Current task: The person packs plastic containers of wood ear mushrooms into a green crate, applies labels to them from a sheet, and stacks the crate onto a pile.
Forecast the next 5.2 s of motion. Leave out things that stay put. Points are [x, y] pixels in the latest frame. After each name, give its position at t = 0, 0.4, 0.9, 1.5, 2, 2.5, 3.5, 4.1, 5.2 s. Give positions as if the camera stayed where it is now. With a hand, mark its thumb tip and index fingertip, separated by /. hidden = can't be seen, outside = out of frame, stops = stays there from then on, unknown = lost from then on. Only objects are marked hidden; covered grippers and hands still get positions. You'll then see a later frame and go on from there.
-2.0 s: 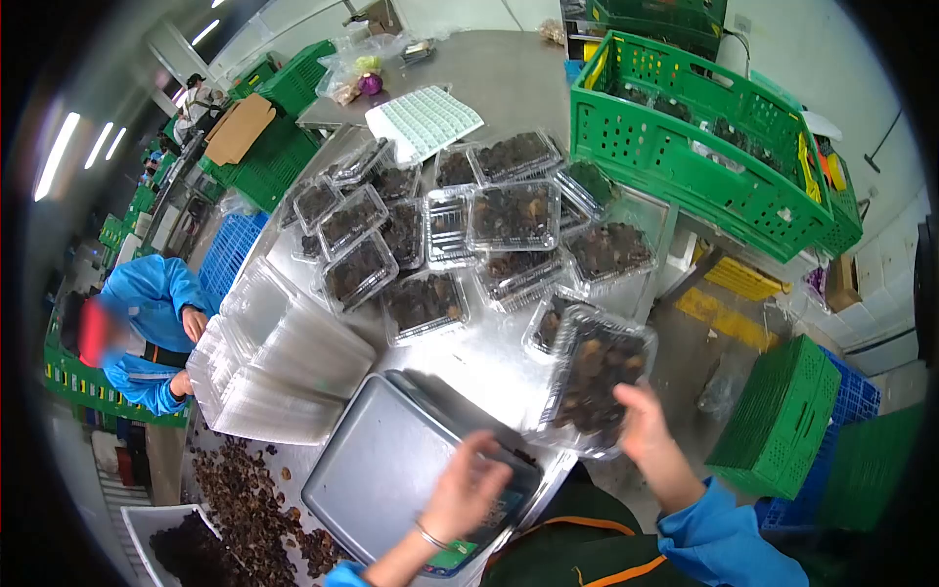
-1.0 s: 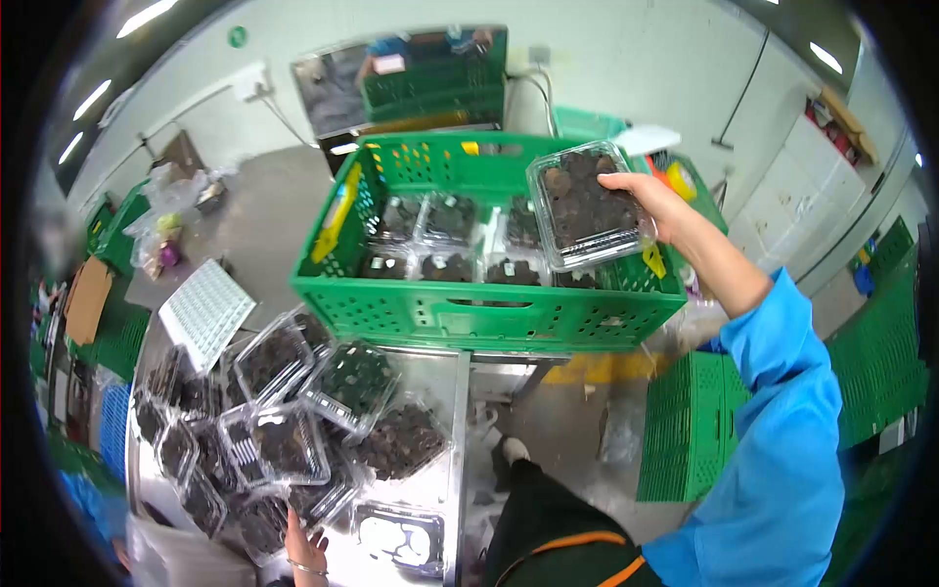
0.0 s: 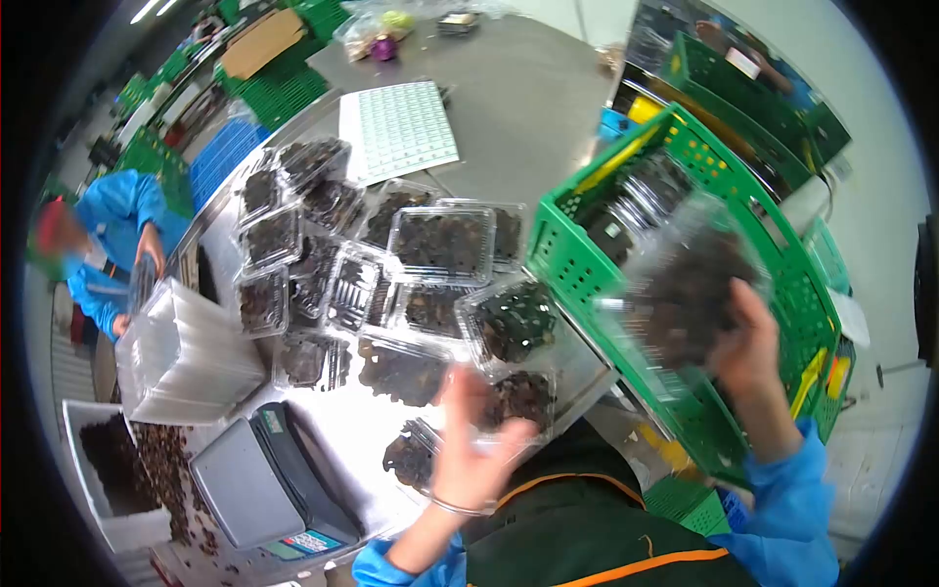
clear plastic mushroom container: [687, 293] [700, 236] stops
clear plastic mushroom container: [403, 367] [403, 367] [383, 502] [391, 488] [371, 504] [680, 275] [614, 230] stops
clear plastic mushroom container: [509, 320] [509, 320] [512, 331] [439, 434] [392, 467] [751, 269] [736, 290] stops
clear plastic mushroom container: [415, 458] [415, 458] [415, 458] [415, 458] [388, 489] [745, 322] [771, 329] stops
clear plastic mushroom container: [516, 401] [516, 401] [516, 401] [516, 401] [516, 401] [516, 401] [516, 401] [466, 426] [653, 291]
clear plastic mushroom container: [436, 308] [436, 308] [436, 308] [436, 308] [436, 308] [436, 308] [436, 308] [436, 308] [700, 353]
clear plastic mushroom container: [442, 244] [442, 244] [442, 244] [442, 244] [442, 244] [442, 244] [442, 244] [442, 244] [468, 304]
left hand: [516, 423]/[454, 366] [392, 375]/[385, 379] [346, 502]/[352, 486] [358, 493]/[372, 476] [342, 509]/[357, 498] [658, 292]/[650, 255] [564, 183]/[560, 179] [436, 321]/[432, 335] [465, 319]/[469, 272]
right hand: [738, 285]/[717, 271] [729, 228]/[738, 204] [515, 327]/[495, 287] [426, 442]/[434, 398] [370, 448]/[392, 433] [810, 288]/[777, 271] [769, 329]/[764, 303] [505, 440]/[517, 420] [737, 360]/[734, 360]

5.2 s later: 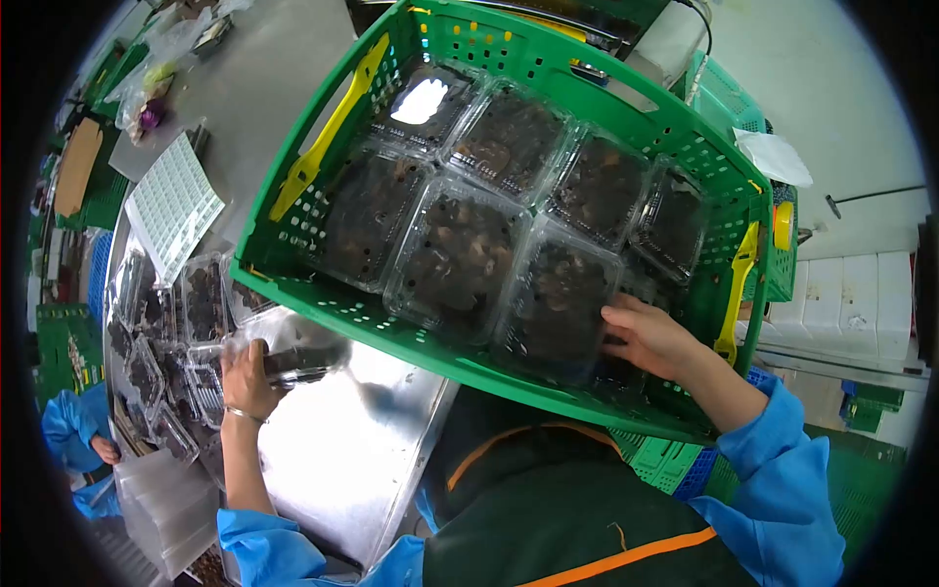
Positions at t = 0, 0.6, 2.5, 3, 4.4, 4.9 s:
clear plastic mushroom container: [286, 360] [667, 346] hidden hidden hidden hidden
sheet of green and white labels: [173, 207] [173, 207] hidden [277, 458] [276, 515] [296, 554]
left hand: [280, 388]/[254, 348] [422, 474]/[428, 474] unknown
right hand: [610, 308]/[617, 292] [716, 318]/[700, 310] unknown

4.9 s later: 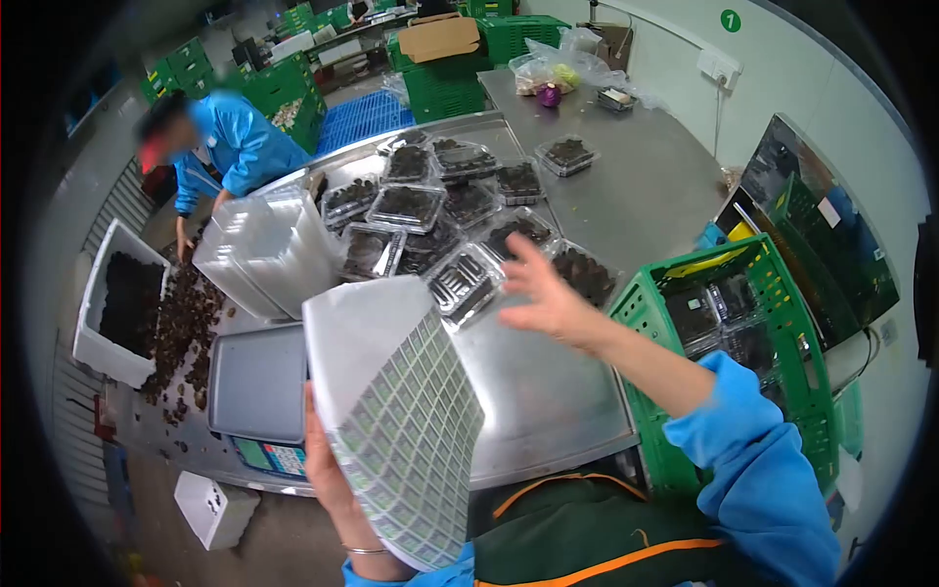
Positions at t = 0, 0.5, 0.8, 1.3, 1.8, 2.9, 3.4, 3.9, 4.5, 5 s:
sheet of green and white labels: [396, 418] [424, 412] [451, 407] [515, 440] [539, 437] [494, 427] [483, 438] [511, 410] [554, 444] [603, 413]
left hand: [319, 414]/[329, 382] [273, 454]/[282, 441] [347, 440]/[303, 399] [480, 425]/[498, 375] [529, 414]/[525, 375] [503, 387]/[498, 371] [455, 409]/[453, 390] [490, 380]/[486, 364] [536, 394]/[533, 372] [617, 397]/[614, 371]
right hand: [505, 315]/[516, 243] [453, 339]/[449, 257] [495, 391]/[466, 341] [600, 371]/[598, 356] [578, 381]/[579, 319] [730, 333]/[732, 337] [742, 415]/[743, 413] [773, 484]/[780, 468] [778, 400]/[779, 380] [652, 401]/[643, 359]

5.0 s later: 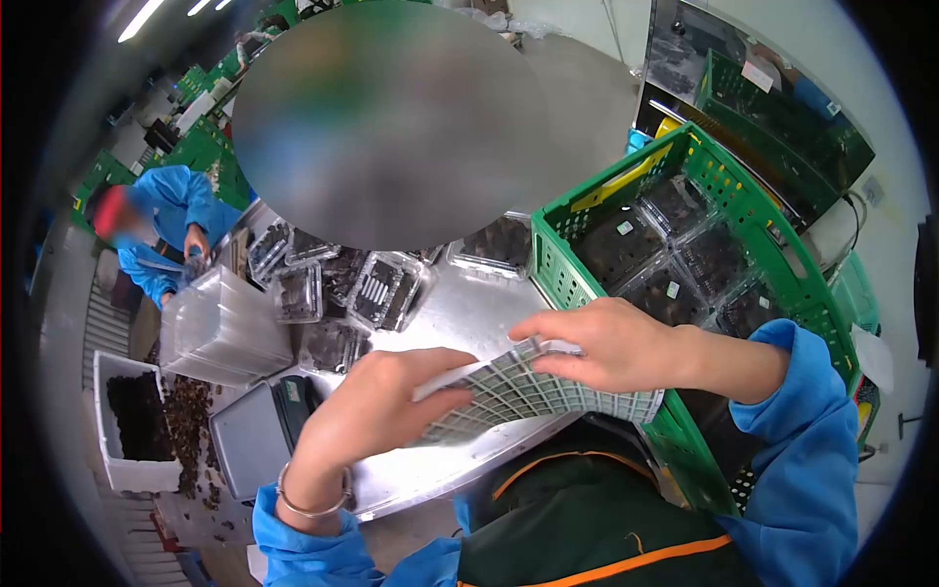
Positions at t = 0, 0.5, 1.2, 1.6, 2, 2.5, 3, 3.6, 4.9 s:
sheet of green and white labels: [528, 393] [467, 421] [410, 442] stops
clear plastic mushroom container: [386, 291] [386, 291] [386, 291] [398, 288] [352, 303] [668, 186] [645, 179] hidden hidden
clear plastic mushroom container: [494, 244] [494, 244] [494, 244] [490, 241] [436, 254] [768, 277] [689, 236] hidden hidden
clear plastic mushroom container: [332, 346] [332, 346] [332, 346] [332, 346] [332, 346] [332, 346] [330, 353] [386, 349] [787, 333]
clear plastic mushroom container: [298, 292] [298, 292] [298, 292] [298, 292] [298, 292] [298, 292] [298, 292] [309, 311] [825, 355]
left hand: [481, 401]/[476, 370] [405, 389]/[408, 375] [344, 329]/[336, 312] [402, 310]/[387, 271] [302, 312]/[322, 299] [629, 137]/[627, 133] [319, 321]/[295, 313] [303, 310]/[285, 278] [834, 388]/[860, 370]
right hand: [544, 387]/[522, 340] [644, 263]/[649, 247] [684, 178]/[690, 159] [483, 229]/[490, 200] [444, 249]/[457, 220] [790, 280]/[780, 279] [729, 240]/[723, 222] [380, 328]/[406, 317] [782, 385]/[810, 348]

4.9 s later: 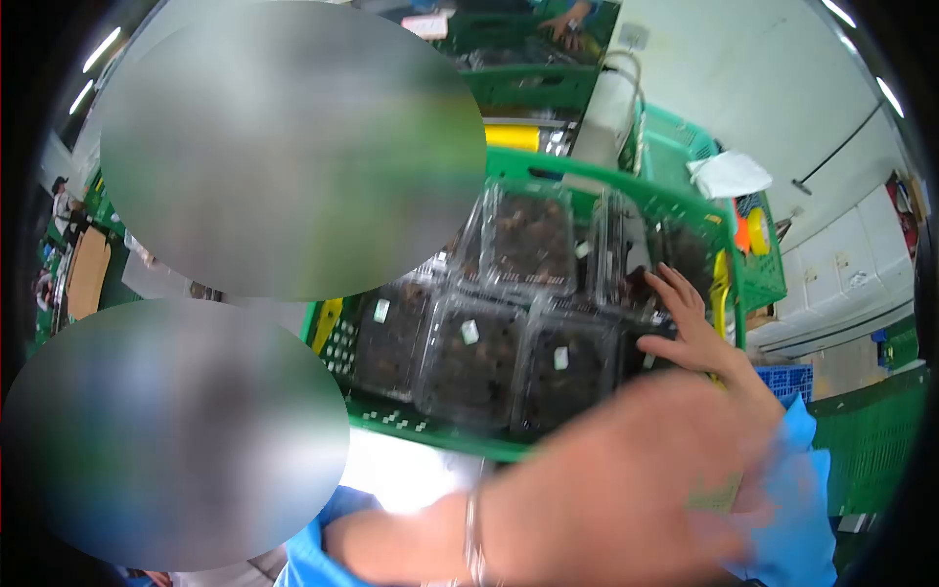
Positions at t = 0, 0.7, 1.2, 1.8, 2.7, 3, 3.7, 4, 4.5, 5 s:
clear plastic mushroom container: [205, 419] [205, 419] [206, 428] [295, 483] [271, 510] [502, 335] [600, 367] [574, 386] stops
clear plastic mushroom container: [196, 485] [196, 485] [216, 497] [246, 510] [234, 524] [360, 365] [373, 340] stops
clear plastic mushroom container: [234, 497] [234, 497] [234, 497] [219, 483] [248, 530] [382, 385] [475, 359] stops
clear plastic mushroom container: [251, 408] [251, 408] [251, 408] [251, 408] [251, 408] [251, 408] [251, 408] [260, 418] [436, 481] [668, 395]
left hand: [700, 482]/[742, 441] [193, 509]/[168, 510] [205, 503]/[179, 497] [219, 518]/[229, 525] [208, 551]/[216, 516] [285, 389]/[301, 355] [227, 394]/[204, 404] [262, 433]/[265, 444] [305, 571]/[296, 560] [313, 578]/[313, 574]
right hand: [653, 326]/[661, 268] [212, 432]/[210, 403] [205, 424]/[209, 420] [294, 471]/[292, 473] [264, 519]/[258, 491] [529, 345]/[512, 359] [633, 377]/[639, 340] [450, 513]/[426, 501] [489, 498]/[470, 429] [681, 392]/[695, 358]

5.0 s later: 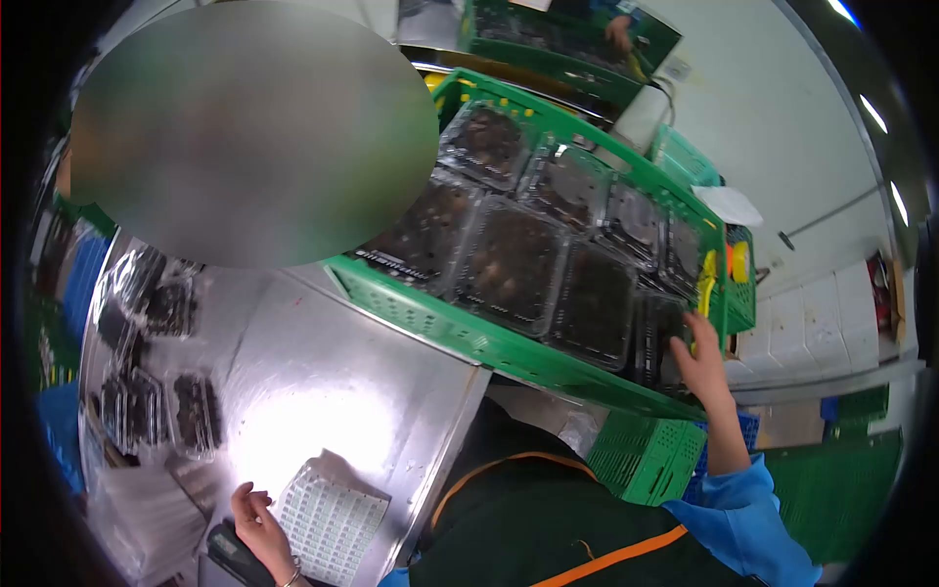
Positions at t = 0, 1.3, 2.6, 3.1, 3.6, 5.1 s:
sheet of green and white labels: [330, 521] [405, 475] [424, 486] [369, 513] [370, 499] [398, 494]
left hand: [256, 498]/[256, 493] [272, 552]/[273, 554] [266, 562]/[275, 560] outside/[271, 584] [266, 558]/[268, 542] [307, 501]/[330, 518]
right hand: [676, 341]/[690, 315] [334, 538]/[299, 517] [293, 568]/[282, 554] [432, 177]/[455, 164] [598, 248]/[587, 225] [403, 489]/[392, 471]

